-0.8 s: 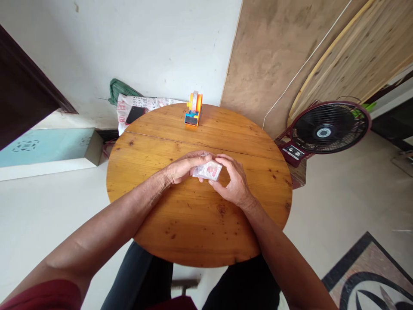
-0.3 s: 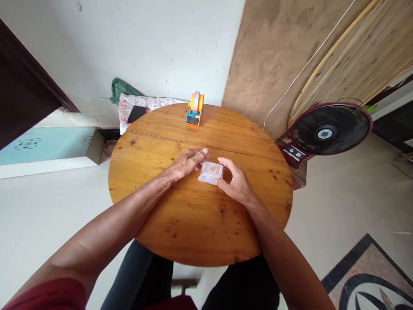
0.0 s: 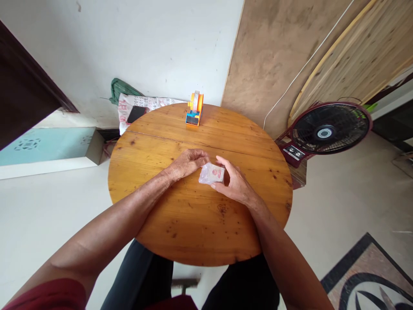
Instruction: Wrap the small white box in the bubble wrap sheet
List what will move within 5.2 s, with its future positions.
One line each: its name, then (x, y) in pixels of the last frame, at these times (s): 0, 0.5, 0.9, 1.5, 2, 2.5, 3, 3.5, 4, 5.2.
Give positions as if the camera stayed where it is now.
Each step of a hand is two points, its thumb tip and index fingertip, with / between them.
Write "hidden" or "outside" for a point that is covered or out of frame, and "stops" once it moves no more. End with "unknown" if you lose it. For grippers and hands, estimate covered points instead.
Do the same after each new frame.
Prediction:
left hand: (214, 160)/(210, 162) (215, 166)/(212, 163) (217, 166)/(213, 167) (216, 171)/(214, 168) (209, 168)/(212, 164) (207, 173)/(213, 166) (209, 174)/(215, 168) (209, 175)/(216, 168) (209, 175)/(216, 170) (208, 172)/(212, 167)
right hand: (215, 184)/(217, 157) (216, 183)/(216, 158) (214, 184)/(213, 159) (212, 184)/(213, 159) (215, 181)/(214, 162) (214, 177)/(214, 172) (219, 173)/(215, 174) (220, 172)/(218, 174) (223, 171)/(221, 173) (227, 168)/(221, 166)

